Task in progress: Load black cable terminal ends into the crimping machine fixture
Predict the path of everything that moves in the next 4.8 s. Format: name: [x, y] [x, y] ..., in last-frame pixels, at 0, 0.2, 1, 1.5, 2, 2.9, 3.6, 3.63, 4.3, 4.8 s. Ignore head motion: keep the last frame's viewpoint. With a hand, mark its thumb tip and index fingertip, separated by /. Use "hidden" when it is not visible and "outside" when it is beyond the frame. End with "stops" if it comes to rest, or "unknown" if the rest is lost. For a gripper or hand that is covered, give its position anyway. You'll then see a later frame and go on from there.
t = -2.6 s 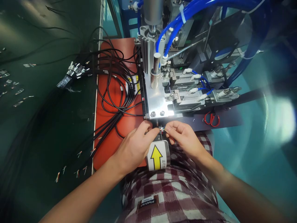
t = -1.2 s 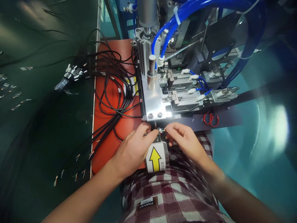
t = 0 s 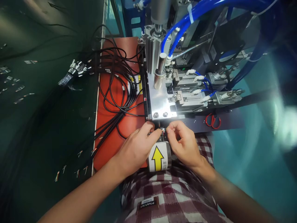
right hand: [168, 130]/[169, 133] [169, 129]/[169, 133] [166, 129]/[164, 129] [167, 128]/[167, 132] [166, 127]/[167, 131] [170, 123]/[173, 134] [167, 127]/[166, 128] [167, 127]/[166, 128] [169, 127]/[167, 130] [167, 126]/[167, 133]

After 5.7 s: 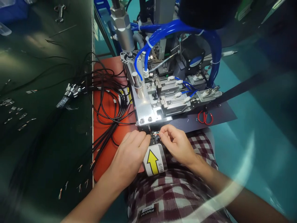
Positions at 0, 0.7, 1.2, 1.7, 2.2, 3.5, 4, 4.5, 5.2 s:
left hand: [142, 145]/[151, 139] [140, 145]/[150, 139] [141, 143]/[149, 138] [139, 145]/[150, 136] [139, 145]/[149, 136] [143, 145]/[153, 135] [145, 143]/[155, 134] [144, 147]/[152, 135] [146, 145]/[153, 135]
right hand: [160, 134]/[161, 137] [156, 129]/[159, 136] [160, 129]/[161, 135] [158, 133]/[159, 137] [156, 129]/[158, 137] [155, 129]/[158, 135] [156, 129]/[158, 135] [158, 127]/[160, 136] [157, 133]/[158, 136]

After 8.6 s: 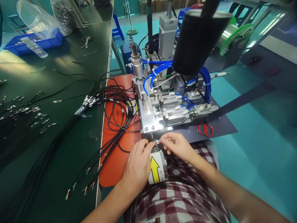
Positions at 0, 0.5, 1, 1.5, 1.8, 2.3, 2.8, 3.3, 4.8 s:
left hand: [146, 153]/[155, 143] [147, 153]/[154, 143] [148, 153]/[155, 143] [148, 153]/[155, 143] [149, 153]/[155, 143] [148, 153]/[155, 143] [147, 152]/[155, 143] [148, 152]/[155, 143] [137, 165]/[142, 149]
right hand: [160, 139]/[161, 143] [162, 140]/[162, 143] [164, 140]/[162, 142] [163, 141]/[162, 143] [163, 141]/[162, 143] [162, 139]/[163, 144] [159, 137]/[161, 142] [159, 138]/[164, 147] [193, 145]/[189, 151]

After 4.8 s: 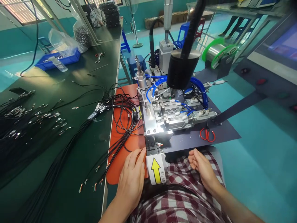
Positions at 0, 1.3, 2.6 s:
bunch of black cables: [122, 141] [121, 133] [123, 129]
black cable with stripped coloured wires: hidden [123, 148] [144, 155]
left hand: [141, 165]/[145, 150] [114, 147]/[110, 152] [126, 147]/[131, 145]
right hand: [193, 148]/[190, 155] [132, 161]/[124, 157] [168, 169]/[170, 179]

